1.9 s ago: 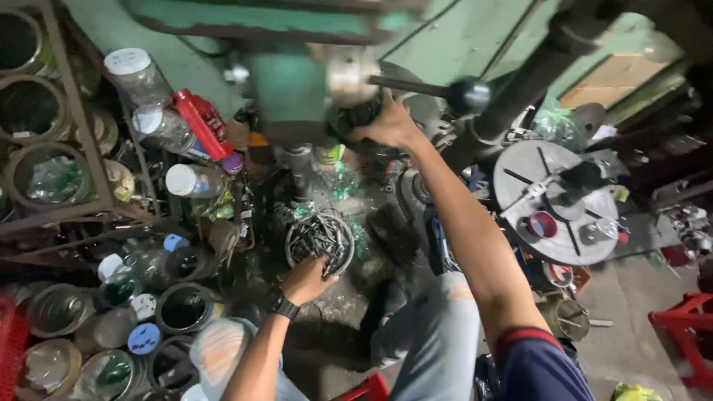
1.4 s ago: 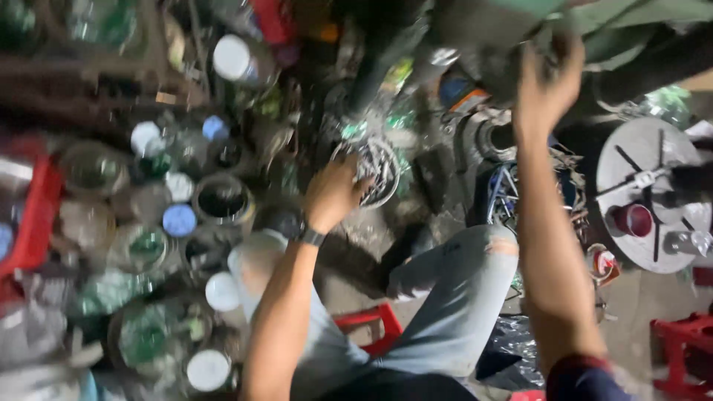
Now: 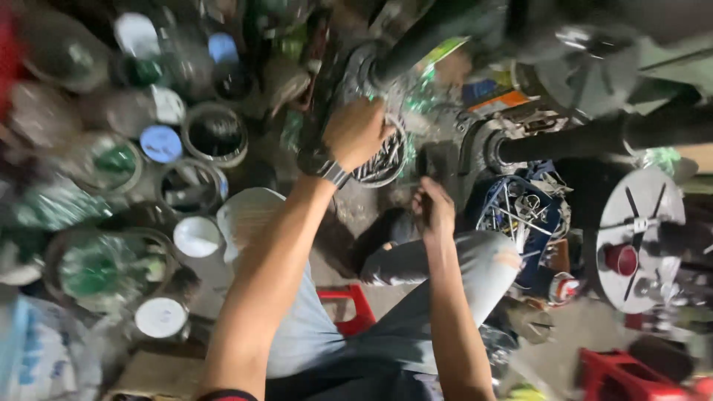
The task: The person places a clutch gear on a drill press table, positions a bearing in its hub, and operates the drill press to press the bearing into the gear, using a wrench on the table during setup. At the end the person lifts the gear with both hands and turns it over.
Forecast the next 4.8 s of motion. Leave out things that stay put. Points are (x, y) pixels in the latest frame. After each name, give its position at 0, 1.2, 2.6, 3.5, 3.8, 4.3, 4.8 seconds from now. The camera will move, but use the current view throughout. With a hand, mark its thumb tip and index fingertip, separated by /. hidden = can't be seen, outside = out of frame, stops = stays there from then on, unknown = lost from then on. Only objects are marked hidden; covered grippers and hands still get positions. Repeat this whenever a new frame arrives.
dark round slotted drill press table: (587, 69) (587, 69) (587, 69) (587, 69) (587, 69) (587, 69) (643, 49)
T-handled chuck key: (426, 178) (495, 83) (470, 104) (439, 171) hidden hidden hidden
thin steel bit: hidden hidden hidden hidden (440, 185) (520, 208) (582, 130)
steel drill chuck: hidden (489, 45) (547, 49) stops
left hand: (395, 131)/(381, 118) (482, 100)/(486, 81) (438, 90)/(445, 84) (408, 148)/(399, 150) (427, 185)/(417, 183) (485, 129)/(483, 132) (521, 85)/(528, 99)
right hand: (426, 183)/(422, 183) (526, 71)/(514, 71) (455, 114)/(462, 104) (436, 169)/(427, 172) (436, 211)/(437, 206) (517, 218)/(510, 213) (574, 120)/(577, 128)

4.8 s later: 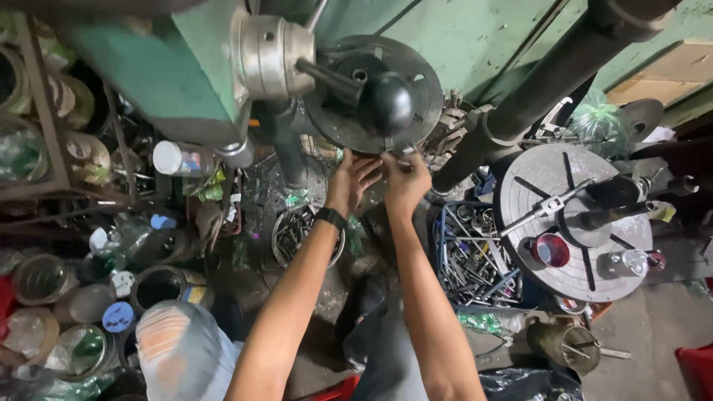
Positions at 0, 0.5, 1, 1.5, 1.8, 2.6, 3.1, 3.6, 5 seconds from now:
dark round slotted drill press table: (372, 96) (375, 102) (346, 157) (291, 187) (282, 195) stops
T-handled chuck key: hidden hidden hidden hidden hidden hidden (272, 291) hidden (251, 178)
thin steel bit: (401, 163) (448, 146) (432, 174) (344, 196) hidden hidden hidden hidden hidden
left hand: (345, 149)/(368, 152) (363, 156)/(376, 153) (292, 188)/(304, 194) (235, 229)/(244, 228) (247, 221)/(246, 230) (213, 226)/(200, 214) (180, 250)/(183, 244) outside/(286, 400) (255, 196)/(250, 188)
right hand: (388, 158)/(396, 163) (453, 141)/(458, 148) (438, 177)/(429, 179) (353, 216)/(351, 212) (321, 281)/(318, 278) (305, 275)/(305, 278) (279, 306)/(277, 308) (321, 383)/(307, 368) (245, 171)/(257, 171)

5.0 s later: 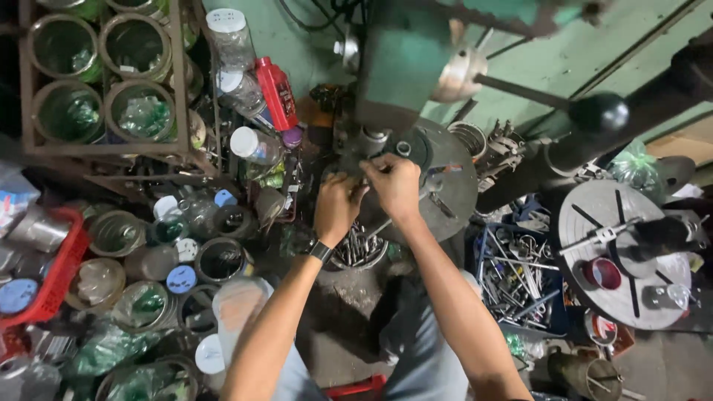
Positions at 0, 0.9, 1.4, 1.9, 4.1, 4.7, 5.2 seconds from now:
steel drill chuck: (373, 139) (398, 151) (393, 150) (383, 146) (387, 141) (389, 142) (394, 146)
left hand: (364, 187)/(360, 179) (378, 165)/(383, 163) (375, 165)/(381, 162) (372, 162)/(375, 160) (356, 46)/(346, 50) (376, 171)/(379, 162) (379, 164)/(386, 160)
right hand: (366, 162)/(373, 164) (416, 162)/(423, 140) (405, 154)/(420, 127) (399, 153)/(406, 124) (362, 140)/(369, 125) (366, 143)/(372, 132) (382, 153)/(410, 115)

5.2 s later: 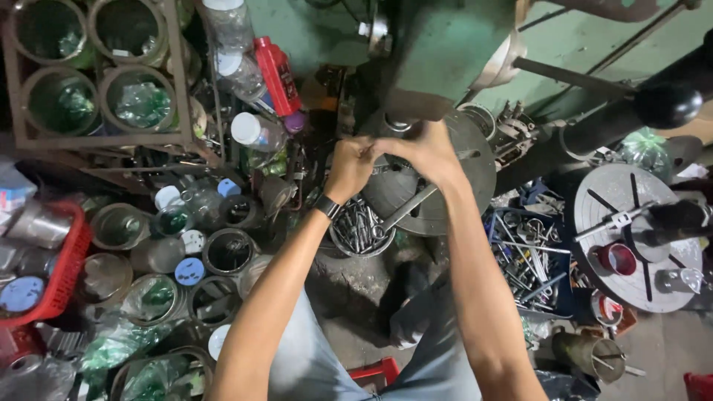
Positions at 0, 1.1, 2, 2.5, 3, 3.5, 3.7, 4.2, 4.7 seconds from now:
dark round slotted drill press table: (426, 174) (426, 174) (426, 174) (426, 174) (416, 153) (418, 158) (414, 156) (436, 156) (436, 156)
T-handled chuck key: hidden hidden hidden hidden hidden hidden hidden (415, 210) (412, 170)
steel drill chuck: (397, 125) (385, 116) (386, 112) (397, 112) hidden hidden hidden (387, 113) (387, 113)
left hand: (380, 143)/(386, 139) (330, 96)/(322, 81) unknown
right hand: (384, 133)/(413, 91) (365, 128)/(369, 105) (362, 115)/(367, 101) (484, 152)/(490, 136) (485, 175)/(485, 177) (459, 189)/(457, 184) (457, 194)/(462, 189) (453, 225)/(447, 217) (428, 182)/(421, 174)

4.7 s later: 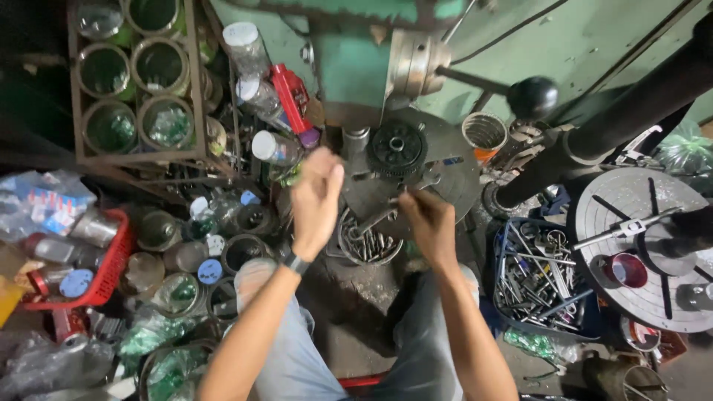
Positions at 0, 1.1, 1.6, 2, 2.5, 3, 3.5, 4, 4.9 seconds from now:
T-handled chuck key: (402, 192) (380, 174) (389, 162) (373, 152) (373, 152) (373, 152) (373, 152) (389, 144) (422, 126)
steel drill chuck: (355, 139) (359, 157) (368, 155) (362, 149) (361, 159) (361, 149) stops
left hand: (346, 173)/(334, 151) (339, 134)/(352, 144) (354, 128)/(375, 129) (353, 140)/(365, 147) (344, 140)/(357, 137) (353, 142)/(357, 132) (347, 137)/(360, 139) (342, 141)/(355, 142) (350, 144)/(359, 141)
right hand: (399, 203)/(395, 195) (389, 158)/(382, 165) (400, 146)/(393, 152) (471, 174)/(452, 162) (440, 124)/(432, 116) (396, 125)/(397, 119) (461, 183)/(442, 163) (444, 118)/(454, 111) (429, 115)/(424, 113)

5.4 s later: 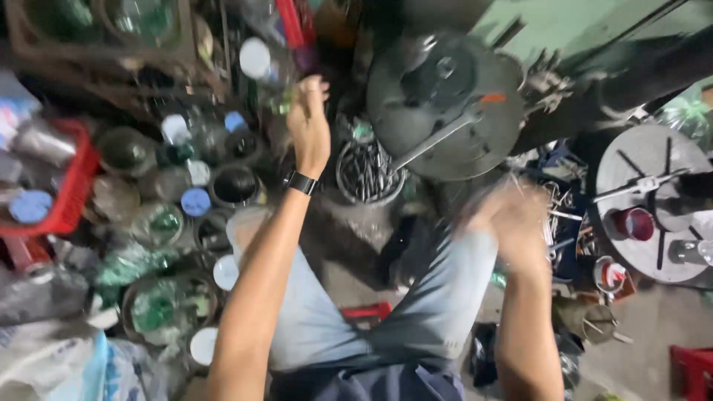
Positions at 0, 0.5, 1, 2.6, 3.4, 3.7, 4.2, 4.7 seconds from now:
black toothed clutch gear: (443, 74) (443, 74) (443, 74) (443, 74) (443, 74) (443, 74) (443, 74) (410, 92)
dark round slotted drill press table: (446, 106) (446, 106) (446, 106) (404, 114) (396, 130) (401, 139) (394, 117) (403, 127)
left hand: (318, 87)/(330, 82) (334, 127)/(344, 127) (385, 146)/(377, 152) (337, 142)/(326, 148) (354, 180)/(364, 190) (359, 188)/(366, 194) (356, 152)/(347, 163) (401, 128)/(386, 48)
right hand: (466, 197)/(459, 200) (385, 195)/(391, 197) (511, 174)/(491, 177) (497, 168)/(492, 172) (535, 74)/(542, 60) (510, 64)/(525, 59) (523, 133)/(525, 126) (464, 160)/(468, 150)

